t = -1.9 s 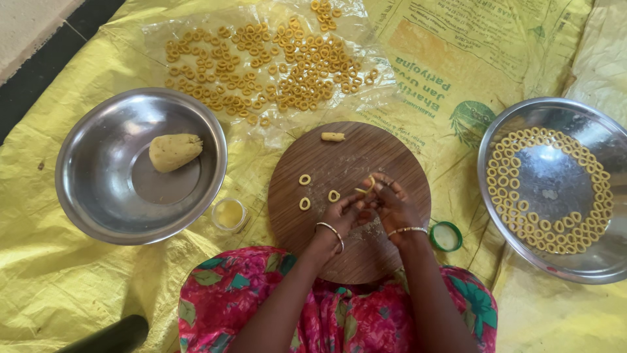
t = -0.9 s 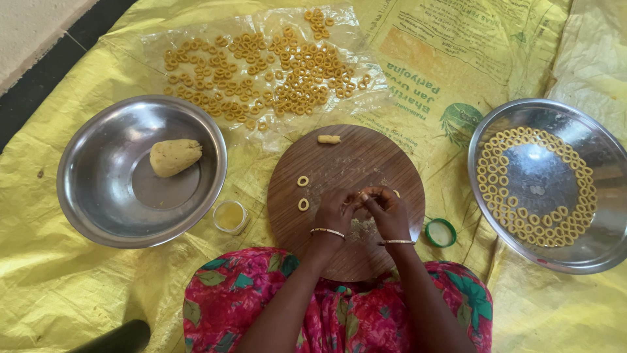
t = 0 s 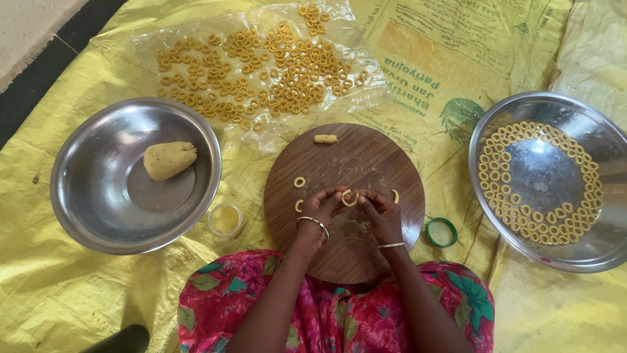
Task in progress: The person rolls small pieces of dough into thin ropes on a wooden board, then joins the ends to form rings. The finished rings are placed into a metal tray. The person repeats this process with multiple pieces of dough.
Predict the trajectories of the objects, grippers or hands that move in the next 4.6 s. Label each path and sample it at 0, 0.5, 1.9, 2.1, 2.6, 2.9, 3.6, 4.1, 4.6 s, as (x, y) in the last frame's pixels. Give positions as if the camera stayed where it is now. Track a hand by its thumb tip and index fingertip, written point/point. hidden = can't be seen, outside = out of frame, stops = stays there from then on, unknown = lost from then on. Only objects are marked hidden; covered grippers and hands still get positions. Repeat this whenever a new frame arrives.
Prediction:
left hand: (340, 193)/(344, 190) (335, 190)/(339, 189) (335, 191)/(337, 182) (333, 194)/(335, 188) (331, 196)/(331, 192) (338, 199)/(334, 194) (335, 193)/(332, 188) (338, 196)/(342, 195) (342, 200)/(342, 200)

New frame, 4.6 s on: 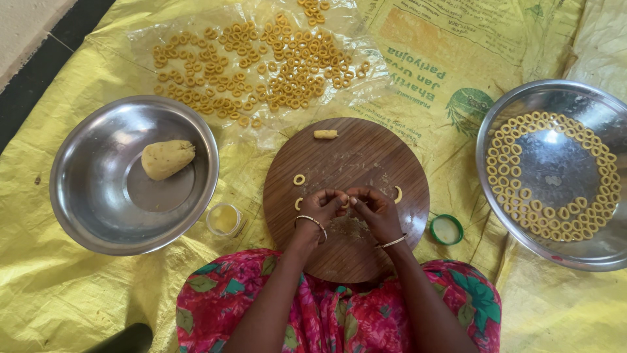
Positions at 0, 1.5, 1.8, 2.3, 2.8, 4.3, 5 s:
steel tray of dough rings: (565, 175) (565, 175) (565, 175) (565, 175) (565, 175) (528, 181) (528, 181)
thin dough rope / ring: (346, 202) (343, 198) (344, 198) (347, 199) (344, 197) (343, 196) (360, 207)
left hand: (344, 196)/(344, 196) (334, 194)/(334, 190) (337, 194)/(339, 192) (339, 197)/(337, 191) (336, 194)/(336, 189) (341, 193)/(339, 185) (352, 195)/(358, 193)
right hand: (354, 199)/(350, 194) (351, 200)/(347, 195) (352, 199)/(351, 195) (354, 198)/(352, 195) (354, 199)/(350, 193) (441, 206)/(444, 199) (376, 211)/(364, 208)

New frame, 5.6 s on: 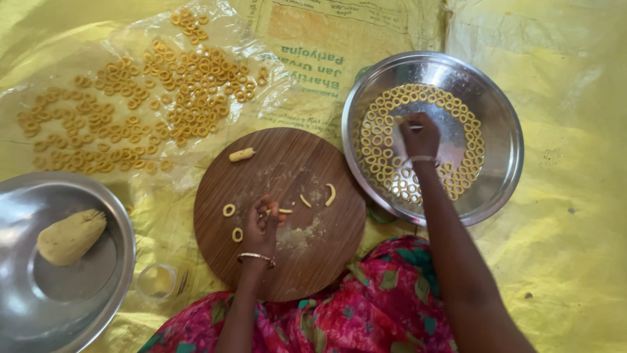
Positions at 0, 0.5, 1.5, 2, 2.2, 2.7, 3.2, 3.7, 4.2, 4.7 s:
small dough ring: (237, 234) (237, 234) (237, 234) (237, 234) (237, 234) (237, 234) (237, 234) (237, 234) (262, 212) (327, 167)
small dough ring: hidden hidden (268, 209) (285, 205) (310, 175) (415, 112) (416, 108) (424, 109) stops
left hand: (275, 209)/(268, 198) (266, 207)/(264, 196) (264, 210)/(262, 202) (280, 207)/(273, 198) (279, 206)/(271, 195) (269, 207)/(265, 199) (246, 203)/(245, 195) (230, 224)/(228, 218) (262, 212)/(257, 208) (264, 208)/(262, 201)
right hand: (401, 120)/(406, 118) (409, 111)/(409, 118) (412, 109)/(408, 104) (289, 206)/(290, 200) (321, 178)/(322, 172) (418, 112)/(419, 116) (426, 108)/(424, 103) (380, 136)/(375, 129) (271, 215)/(271, 199) (373, 132)/(377, 126)

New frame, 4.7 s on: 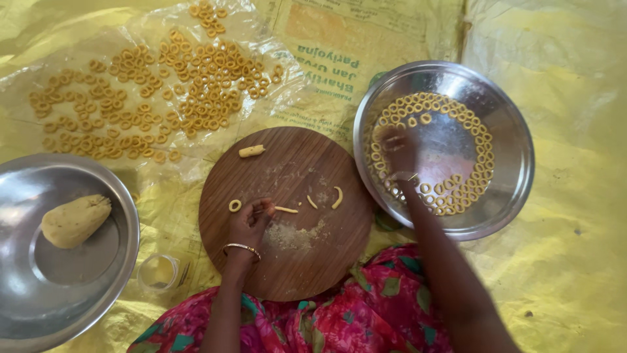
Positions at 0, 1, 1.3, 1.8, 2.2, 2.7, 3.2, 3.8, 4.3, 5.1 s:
small dough ring: (235, 205) (235, 205) (227, 205) (260, 172) (366, 148) (462, 127) (453, 122) stops
small dough ring: (334, 173) (425, 114) stops
curved dough strip: (339, 198) (339, 198) (339, 198) (339, 198) (339, 198) (339, 198) (339, 198) (290, 204) hidden hidden
short dough scrap: (312, 202) (312, 202) (312, 202) (312, 202) (312, 202) (312, 202) (312, 202) (288, 200) hidden hidden
left hand: (272, 210)/(269, 202) (226, 200)/(228, 200) (215, 199)/(216, 196) (222, 197)/(224, 195) (263, 207)/(265, 204) (262, 206)/(264, 202) (261, 198)/(263, 194) (240, 188)/(244, 185) (235, 190)/(240, 187) (231, 188)/(236, 184)
right hand: (385, 140)/(389, 135) (427, 127)/(427, 124) (245, 199)/(243, 195) (272, 170)/(274, 163) (464, 129)/(467, 130) (467, 131)/(474, 132) (352, 172)/(353, 164) (293, 209)/(288, 193) (247, 188)/(257, 152) (247, 171)/(253, 138)

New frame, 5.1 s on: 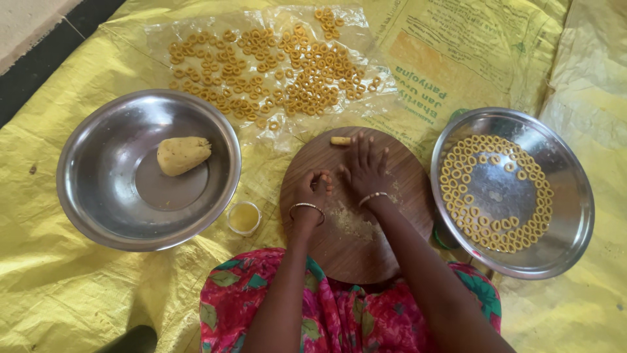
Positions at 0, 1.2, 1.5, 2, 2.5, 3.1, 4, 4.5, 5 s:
small dough log: (341, 141) (339, 198) (339, 214) (339, 212) (339, 210) (344, 239) (332, 234) (370, 204) (349, 199)
left hand: (325, 175)/(328, 173) (320, 172)/(323, 170) (316, 170)/(319, 168) (308, 168)/(312, 165) (317, 168)/(320, 165) (318, 169)/(320, 166) (314, 174)/(317, 172) (318, 175)/(322, 172) (310, 177)/(308, 172)
right hand: (340, 164)/(355, 138) (338, 199)/(329, 184) (336, 250)/(336, 221) (309, 160)/(320, 130) (346, 221)/(339, 200) (340, 259)/(346, 225) (343, 241)/(336, 230) (360, 215)/(377, 187) (339, 213)/(354, 186)

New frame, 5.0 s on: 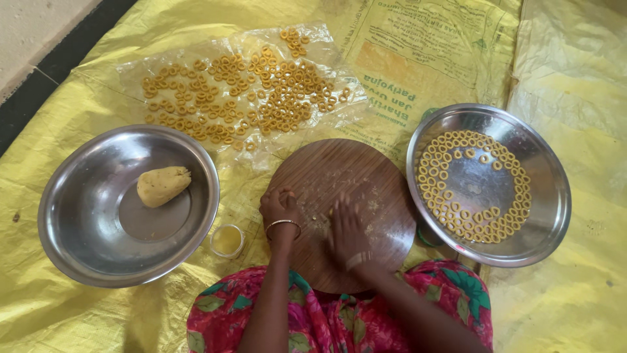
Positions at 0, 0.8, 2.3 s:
small dough log: (333, 212) (346, 220) (330, 240)
left hand: (291, 195)/(289, 191) (296, 196)/(293, 190) (323, 240)/(325, 224)
right hand: (325, 228)/(336, 199) (307, 243)/(315, 209) (406, 238)/(413, 229)

